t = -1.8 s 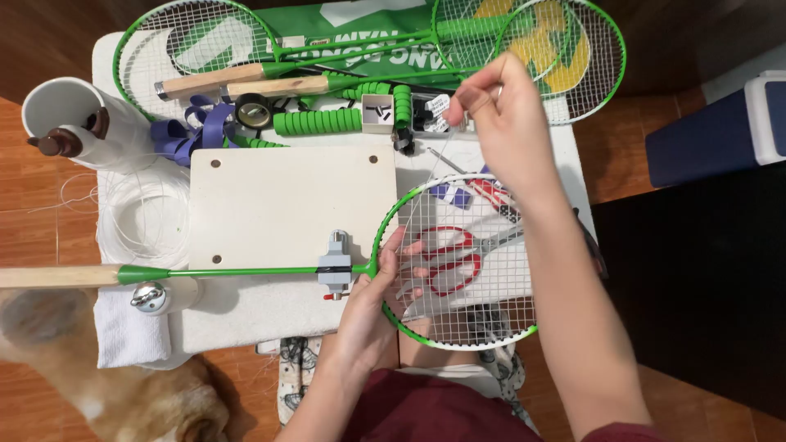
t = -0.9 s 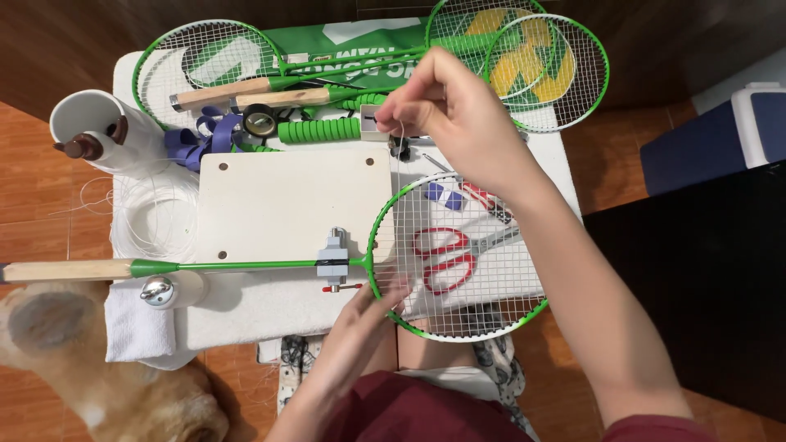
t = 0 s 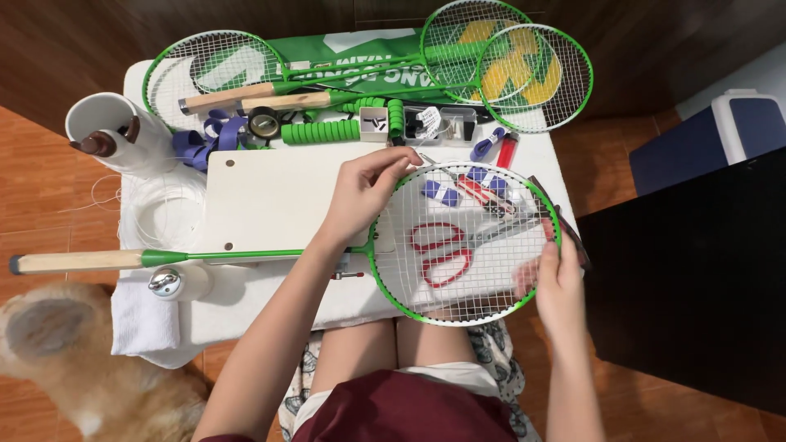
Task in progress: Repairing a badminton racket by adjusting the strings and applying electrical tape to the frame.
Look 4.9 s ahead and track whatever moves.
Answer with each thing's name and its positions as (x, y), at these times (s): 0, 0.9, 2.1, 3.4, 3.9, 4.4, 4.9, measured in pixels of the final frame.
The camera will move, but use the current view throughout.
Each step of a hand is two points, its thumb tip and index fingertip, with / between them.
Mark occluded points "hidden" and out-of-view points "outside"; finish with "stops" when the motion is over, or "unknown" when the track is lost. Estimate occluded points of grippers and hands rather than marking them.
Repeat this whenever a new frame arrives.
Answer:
thin white racket string: (415, 165) (374, 182) (408, 209) (397, 202) (397, 203) (399, 205) (411, 217)
left hand: (405, 163)/(417, 161) (382, 198)/(375, 150) (390, 213)/(390, 195) (390, 214)/(388, 198) (388, 215)/(387, 200) (391, 215)/(390, 200) (408, 216)/(403, 209)
right hand: (546, 246)/(545, 224) (384, 194)/(381, 184) (425, 214)/(432, 211) (403, 202)/(411, 197) (405, 200)/(413, 199) (403, 208)/(416, 189) (417, 220)/(419, 220)

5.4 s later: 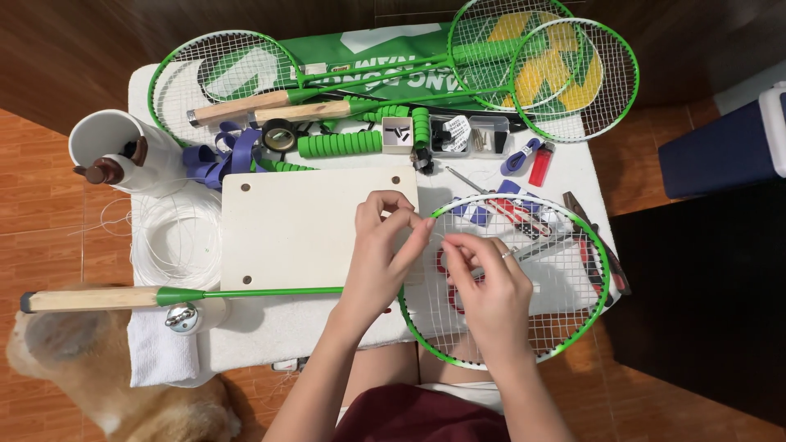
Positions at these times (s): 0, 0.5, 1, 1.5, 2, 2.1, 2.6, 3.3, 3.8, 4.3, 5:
thin white racket string: (437, 233) (418, 233) (417, 233) (417, 232) (420, 234) (421, 235) (419, 235) (419, 234) (419, 234) (418, 231) (425, 230)
left hand: (432, 229)/(421, 232) (403, 211)/(402, 224) (402, 209)/(401, 223) (401, 208)/(399, 218) (409, 216)/(401, 233) stops
right hand: (447, 251)/(453, 238) (438, 245)/(452, 243) (441, 242)/(455, 239) (440, 240)/(450, 241) (434, 239)/(444, 236) (436, 240)/(444, 237) (431, 240)/(438, 233) (432, 237)/(439, 227) (428, 239)/(442, 234) (427, 235)/(438, 232) (436, 239)/(444, 229)

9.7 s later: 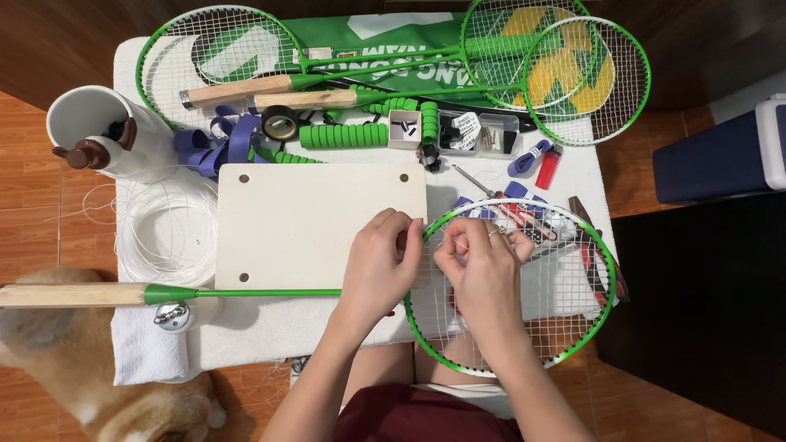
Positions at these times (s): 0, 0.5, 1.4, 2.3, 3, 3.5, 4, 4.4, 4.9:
red and black pliers: (597, 252) (597, 252) (597, 252) (600, 248) (542, 223) (506, 214) (503, 210) (501, 199) (501, 201)
thin white racket string: (429, 238) (428, 238) (427, 238) (424, 237) (412, 242) (412, 241) (420, 239) (417, 225) (420, 234)
left hand: (420, 225)/(414, 235) (420, 225)/(415, 235) (420, 226)/(415, 237) (419, 233)/(409, 250) (391, 233)/(399, 249) (385, 225)/(398, 246) (383, 223)/(398, 246) (399, 224)/(407, 238) (395, 223)/(404, 250)
right hand: (441, 243)/(453, 236) (440, 245)/(453, 235) (439, 240)/(449, 232) (580, 276)/(604, 266) (564, 232)/(563, 208) (522, 231)/(539, 202) (535, 228)/(512, 179) (526, 220)/(513, 175) (519, 204)/(554, 187)

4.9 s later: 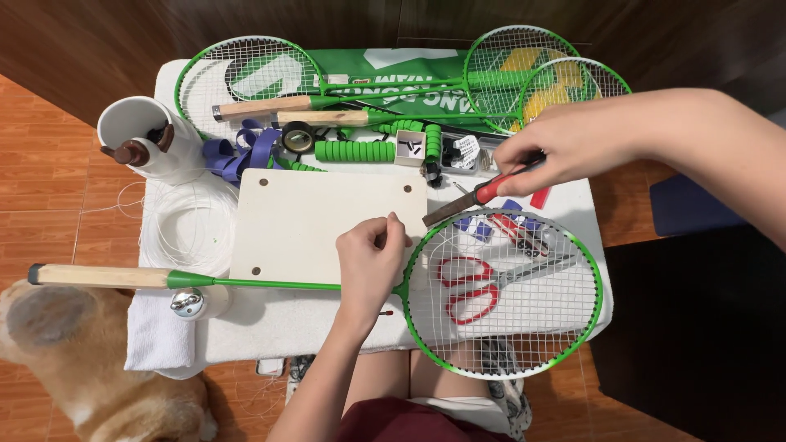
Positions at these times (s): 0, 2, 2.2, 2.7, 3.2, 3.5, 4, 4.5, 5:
red and black pliers: (484, 193) hidden (653, 232) (584, 305) (609, 335) stops
thin white racket string: (416, 226) (411, 218) (410, 221) (416, 221) (448, 197) (428, 179) (408, 220) (382, 226) (374, 219)
left hand: (396, 216)/(402, 242) (403, 221)/(401, 244) (404, 217)/(405, 231) (409, 220)/(412, 221) (434, 190)/(447, 194) (419, 168)/(429, 178) (397, 213)/(406, 223) (377, 235)/(388, 244) (376, 230)/(387, 240)

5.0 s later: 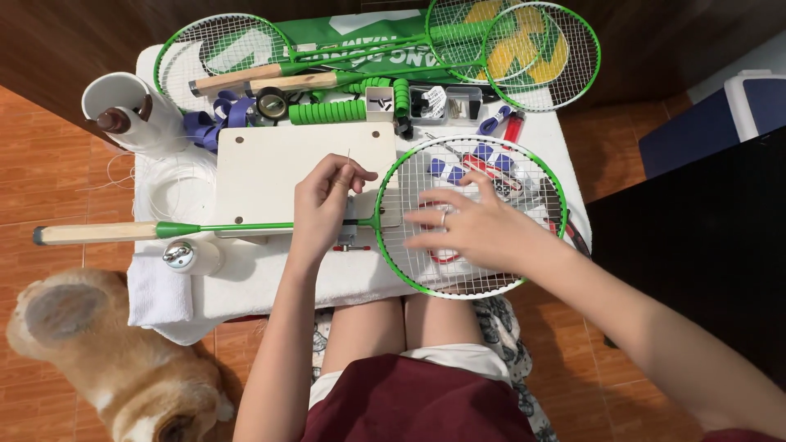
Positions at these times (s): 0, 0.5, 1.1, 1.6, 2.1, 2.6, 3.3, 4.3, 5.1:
right hand: (454, 236)/(417, 241) (450, 214)/(413, 222) (456, 188)/(417, 183) (472, 239)/(442, 231) (465, 265)/(436, 262) (462, 246)/(431, 239) (462, 226)/(426, 224) (461, 267)/(431, 270) (456, 244)/(424, 240)

